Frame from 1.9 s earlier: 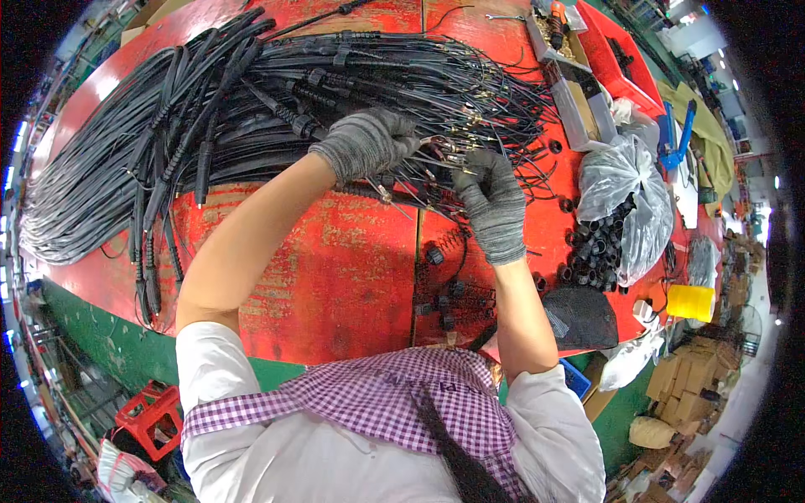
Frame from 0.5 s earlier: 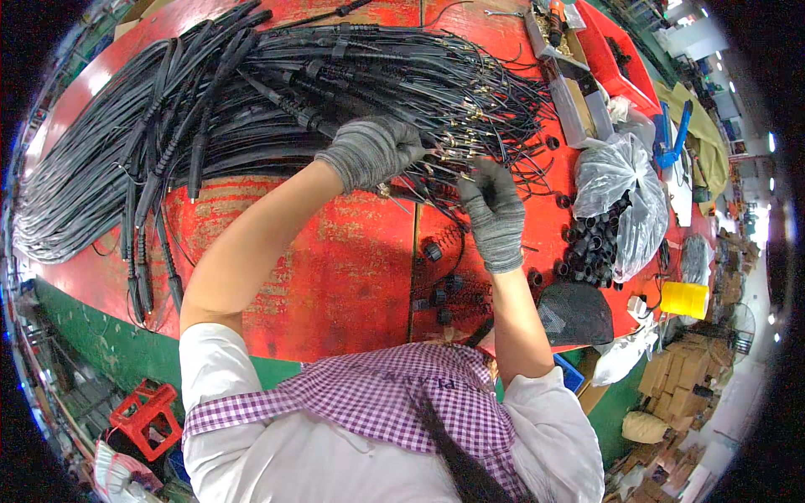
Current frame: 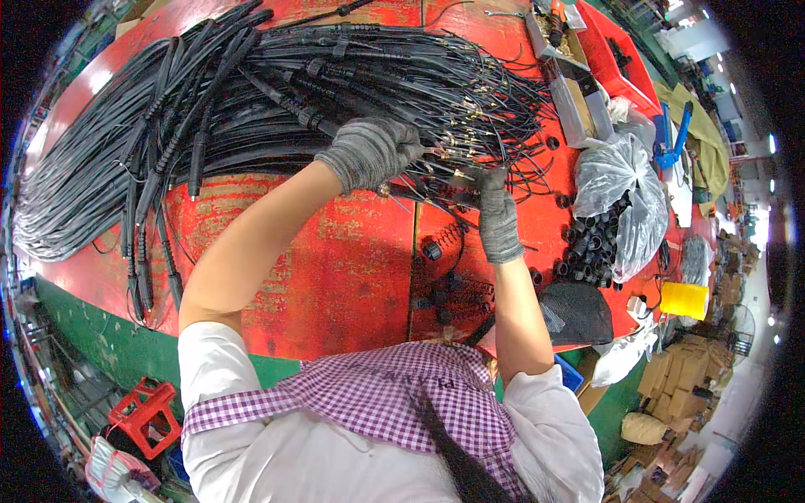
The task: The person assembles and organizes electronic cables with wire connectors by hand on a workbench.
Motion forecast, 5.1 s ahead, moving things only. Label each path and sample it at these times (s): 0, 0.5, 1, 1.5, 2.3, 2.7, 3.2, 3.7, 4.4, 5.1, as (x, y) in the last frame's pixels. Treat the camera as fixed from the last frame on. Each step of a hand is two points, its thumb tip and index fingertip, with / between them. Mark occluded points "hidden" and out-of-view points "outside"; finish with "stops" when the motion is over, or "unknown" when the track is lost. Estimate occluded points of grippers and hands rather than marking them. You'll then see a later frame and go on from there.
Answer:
right hand: (489, 184)/(469, 173) (487, 177)/(465, 167) (478, 172)/(459, 165) (495, 177)/(458, 170) (508, 160)/(448, 162) (505, 160)/(444, 160) (502, 159)/(444, 161) (505, 164)/(444, 160) (446, 168)/(438, 147) (438, 169)/(436, 159)

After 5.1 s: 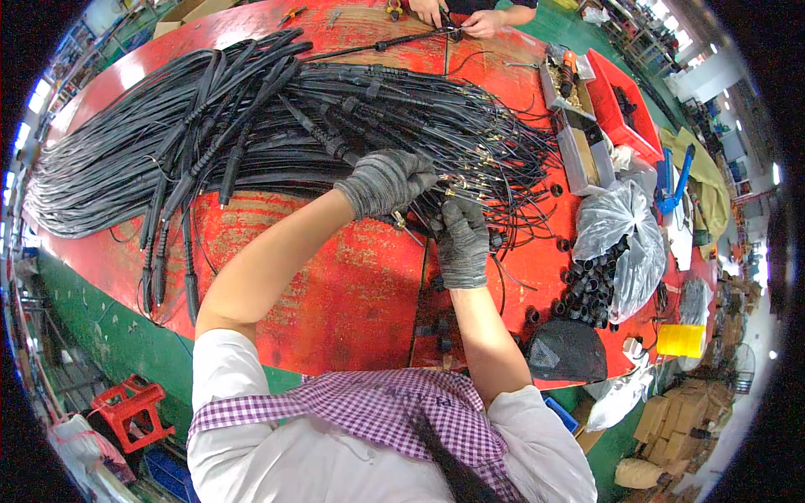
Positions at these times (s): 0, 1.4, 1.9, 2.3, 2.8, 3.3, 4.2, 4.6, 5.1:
black cable with ribbed sleeve and brass terminal: (336, 147) (316, 138) (300, 131) (309, 141) (323, 132) (345, 54) hidden hidden hidden
bundle of black cables with ribbed sleeves: (382, 112) (382, 112) (382, 112) (382, 112) (382, 112) (382, 112) (382, 112) (382, 112) (388, 132)
left hand: (430, 183)/(425, 175) (407, 164)/(426, 146) (387, 164)/(406, 144) (396, 185)/(417, 152) (391, 171)/(411, 147) (437, 57)/(440, 51) (308, 282)/(310, 273) (329, 289)/(336, 281) (384, 198)/(378, 180)
right hand: (449, 206)/(449, 198) (423, 165)/(411, 151) (405, 174)/(404, 166) (414, 170)/(422, 153) (421, 162)/(429, 147) (565, 123)/(561, 119) (405, 316)/(405, 309) (376, 266)/(382, 243) (484, 139)/(483, 129)

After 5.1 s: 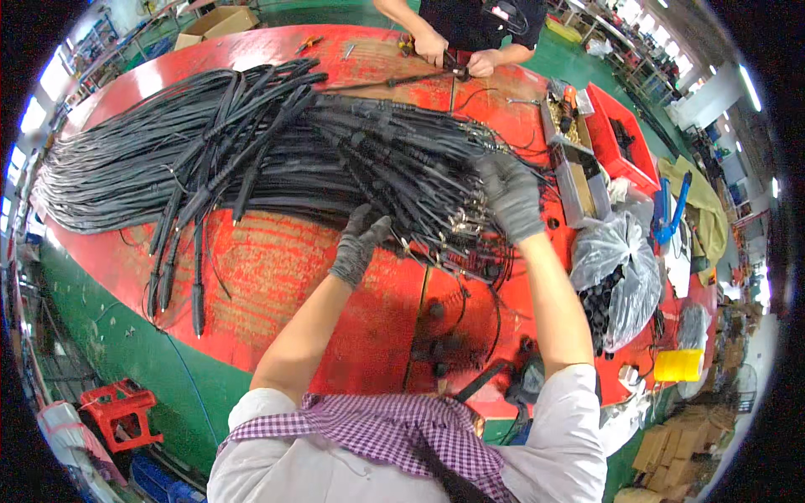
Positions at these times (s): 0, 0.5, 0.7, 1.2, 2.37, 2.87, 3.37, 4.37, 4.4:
bundle of black cables with ribbed sleeves: (392, 163) (393, 146) (388, 142) (366, 122) (407, 80) (395, 79) (398, 77) (370, 85) (370, 85)
left hand: (387, 225)/(382, 208) (386, 210)/(400, 206) (393, 215)/(391, 211) (443, 182)/(444, 166) (440, 45)/(454, 54) (382, 113)/(377, 114) (381, 109)/(381, 108) (391, 119)/(381, 123) (392, 121)/(381, 124)
right hand: (480, 171)/(480, 162) (436, 137)/(436, 132) (430, 124)/(426, 118) (438, 152)/(423, 133) (435, 99)/(435, 91) (436, 76)/(431, 64) (444, 67)/(442, 63) (427, 134)/(432, 131) (426, 137)/(429, 134)

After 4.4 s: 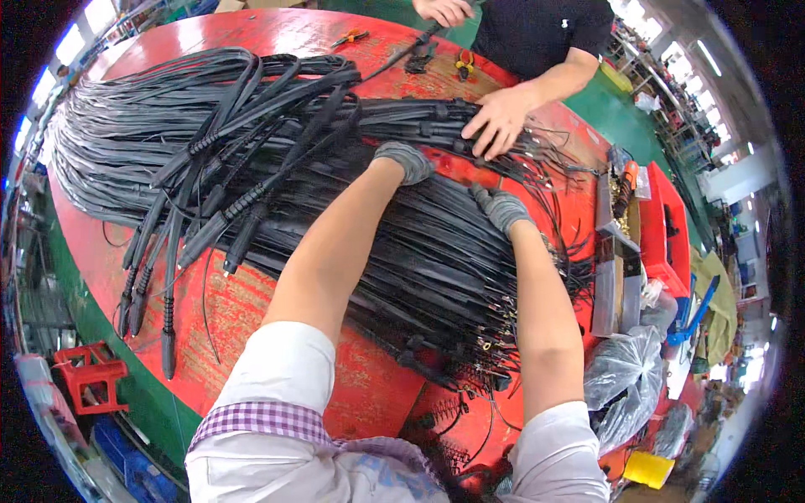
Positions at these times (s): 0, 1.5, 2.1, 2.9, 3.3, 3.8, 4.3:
bundle of plain black cables with metal terminals: (421, 211) (421, 211) (421, 211) (421, 211) (429, 224) (430, 215) (429, 257)
left hand: (434, 167)/(419, 164) (389, 324)/(390, 299) (308, 353)/(316, 342) (388, 219)/(407, 216) (366, 223)/(398, 230) (375, 204)/(409, 216) (325, 221)/(395, 208)
right hand: (470, 199)/(473, 190) (439, 227)/(464, 205) (435, 225)/(443, 203) (438, 219)/(443, 213) (438, 204)/(434, 213) (428, 211)/(429, 205) (345, 234)/(353, 254)

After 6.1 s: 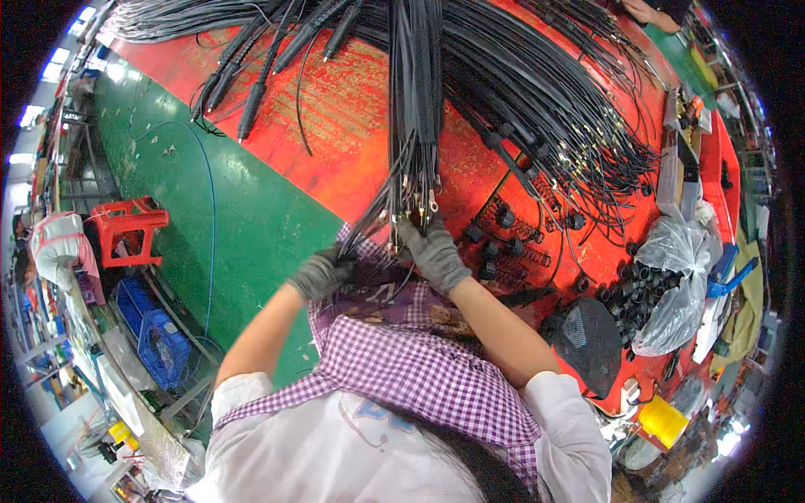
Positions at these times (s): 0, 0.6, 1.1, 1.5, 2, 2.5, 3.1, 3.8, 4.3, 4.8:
black mesh cap: (586, 342) (586, 342) (586, 342) (586, 342) (586, 342) (586, 342) (578, 326) (588, 313) stops
black cable with ring terminal and thin lead: hidden hidden hidden hidden hidden hidden hidden hidden (481, 87) (497, 126)
left hand: (352, 266)/(348, 256) (331, 193)/(334, 174) (351, 161)/(356, 147) (344, 167)/(351, 151) (348, 176)/(352, 159) (339, 168)/(345, 148) (344, 165)/(348, 150) (371, 163)/(376, 155) (370, 190)/(378, 177) (488, 151)/(509, 147)
right hand: (403, 236)/(410, 217) (416, 290)/(429, 280) (456, 375)/(465, 361) (491, 370)/(484, 371) (373, 270)/(380, 274) (484, 382)/(481, 388) (558, 335)/(569, 331) (517, 223)/(529, 216) (488, 121)/(492, 122) (524, 253)/(532, 226)

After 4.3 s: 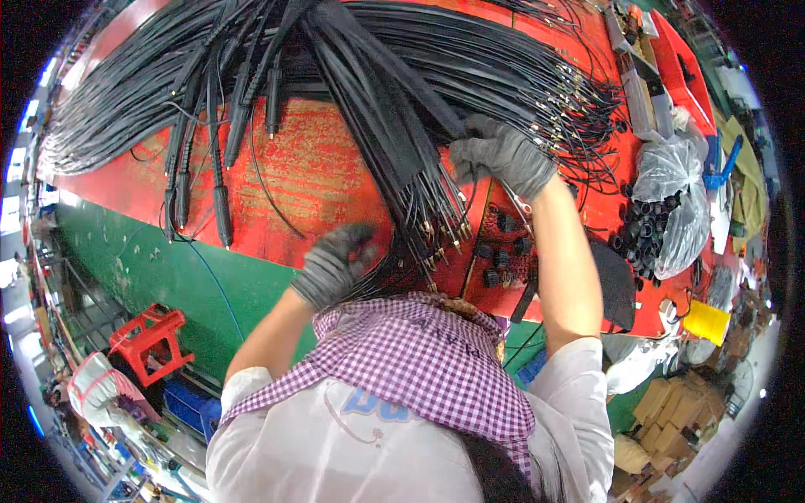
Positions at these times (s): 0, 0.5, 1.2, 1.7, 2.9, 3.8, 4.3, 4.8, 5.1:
black cable with ring terminal and thin lead: (434, 107) (470, 155) (441, 181) (453, 179) (601, 242) (576, 200) (565, 216) (541, 206) (512, 203)
black plastic connector nut: (567, 191) (567, 191) (572, 197) (606, 203) (656, 298) (664, 267) (606, 261) (590, 238) (550, 226)
left hand: (368, 251)/(370, 234) (469, 179)/(487, 164) (459, 211)/(462, 200) (477, 212)/(480, 199) (596, 256)/(608, 246) (563, 196)/(572, 194) (576, 221)/(572, 215) (535, 213)/(541, 205) (511, 213)/(522, 206)
right hand: (455, 144)/(458, 137) (535, 267)/(537, 244) (564, 196)/(580, 201) (611, 196)/(609, 193) (638, 303)/(644, 289) (638, 267)/(657, 253) (593, 276)/(597, 246) (580, 275)/(567, 258) (543, 245)/(545, 230)

